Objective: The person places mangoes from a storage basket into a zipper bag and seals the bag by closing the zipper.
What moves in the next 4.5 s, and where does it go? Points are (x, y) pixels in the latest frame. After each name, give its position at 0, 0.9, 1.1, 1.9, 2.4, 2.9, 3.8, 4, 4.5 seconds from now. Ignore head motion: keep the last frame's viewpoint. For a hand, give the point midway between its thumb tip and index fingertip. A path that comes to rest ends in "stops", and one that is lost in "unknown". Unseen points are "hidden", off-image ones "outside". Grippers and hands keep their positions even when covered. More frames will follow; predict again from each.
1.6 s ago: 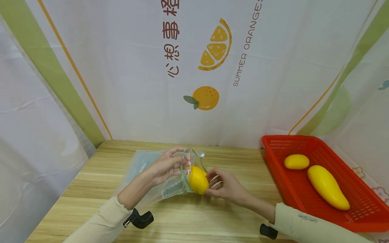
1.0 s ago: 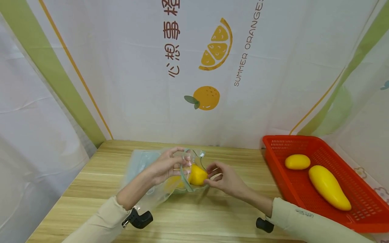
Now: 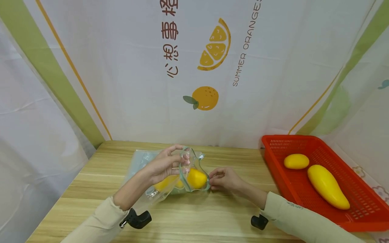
clear zipper bag: (175, 178) (176, 167) (177, 167) (183, 172) stops
plump yellow mango: (196, 178) (170, 168) (170, 169) (172, 173) stops
left hand: (182, 154) (169, 141) (170, 143) (181, 150) stops
right hand: (206, 182) (206, 150) (207, 152) (255, 146) (277, 148) (293, 150) (287, 161) (285, 163) (285, 166)

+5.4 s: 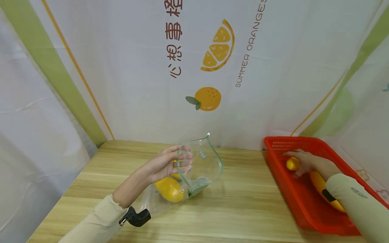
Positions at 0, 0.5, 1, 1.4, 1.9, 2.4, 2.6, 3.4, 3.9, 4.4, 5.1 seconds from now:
small yellow mango: (294, 164) (293, 164) (293, 164) (295, 164) (298, 161) (306, 159) (310, 158) (313, 151) (310, 148) (310, 144) (301, 141)
right hand: (288, 167) (288, 168) (291, 165) (294, 166) (297, 162) (304, 160) (306, 160) (308, 151) (305, 147) (307, 140) (299, 139)

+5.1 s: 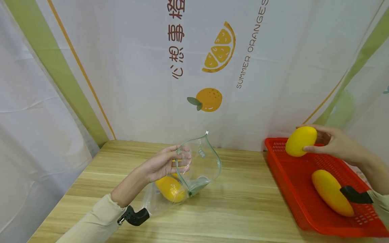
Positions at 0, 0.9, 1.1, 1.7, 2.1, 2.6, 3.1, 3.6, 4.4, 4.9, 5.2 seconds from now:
small yellow mango: (301, 141) (277, 140) (272, 141) (265, 141) (256, 140) (245, 138) (241, 139) (235, 141) (228, 146) (223, 146) (219, 149)
right hand: (299, 139) (275, 138) (270, 139) (262, 139) (254, 138) (244, 137) (238, 138) (233, 139) (225, 143) (220, 144) (216, 148)

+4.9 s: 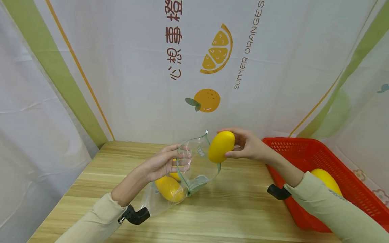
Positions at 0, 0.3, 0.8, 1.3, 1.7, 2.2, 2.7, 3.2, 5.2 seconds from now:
small yellow mango: (221, 146) (217, 150) (203, 162) (182, 174) stops
left hand: (184, 153) (185, 154) (183, 152) (180, 148) (179, 147) (179, 151) stops
right hand: (218, 144) (214, 148) (207, 150) (216, 146) (232, 145) (259, 147) (272, 156) (280, 163) unknown

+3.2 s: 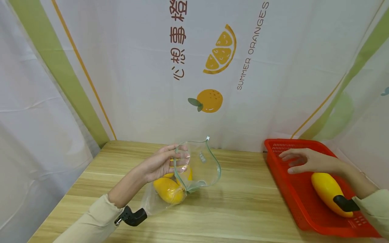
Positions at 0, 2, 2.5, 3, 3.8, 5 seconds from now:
long yellow mango: (331, 194) hidden hidden hidden (323, 187) (312, 173)

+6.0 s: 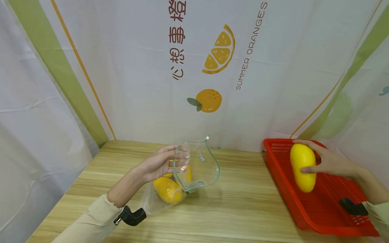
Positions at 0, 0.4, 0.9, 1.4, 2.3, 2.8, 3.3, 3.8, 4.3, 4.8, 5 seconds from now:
long yellow mango: (303, 167) (299, 166) (297, 162) (289, 158) (264, 154) (251, 152) (242, 148) (237, 144) (232, 143) (228, 142) (227, 140)
right hand: (295, 155) (291, 154) (288, 150) (281, 146) (258, 143) (244, 143) (236, 138) (231, 135) (227, 134) (223, 132) (222, 130)

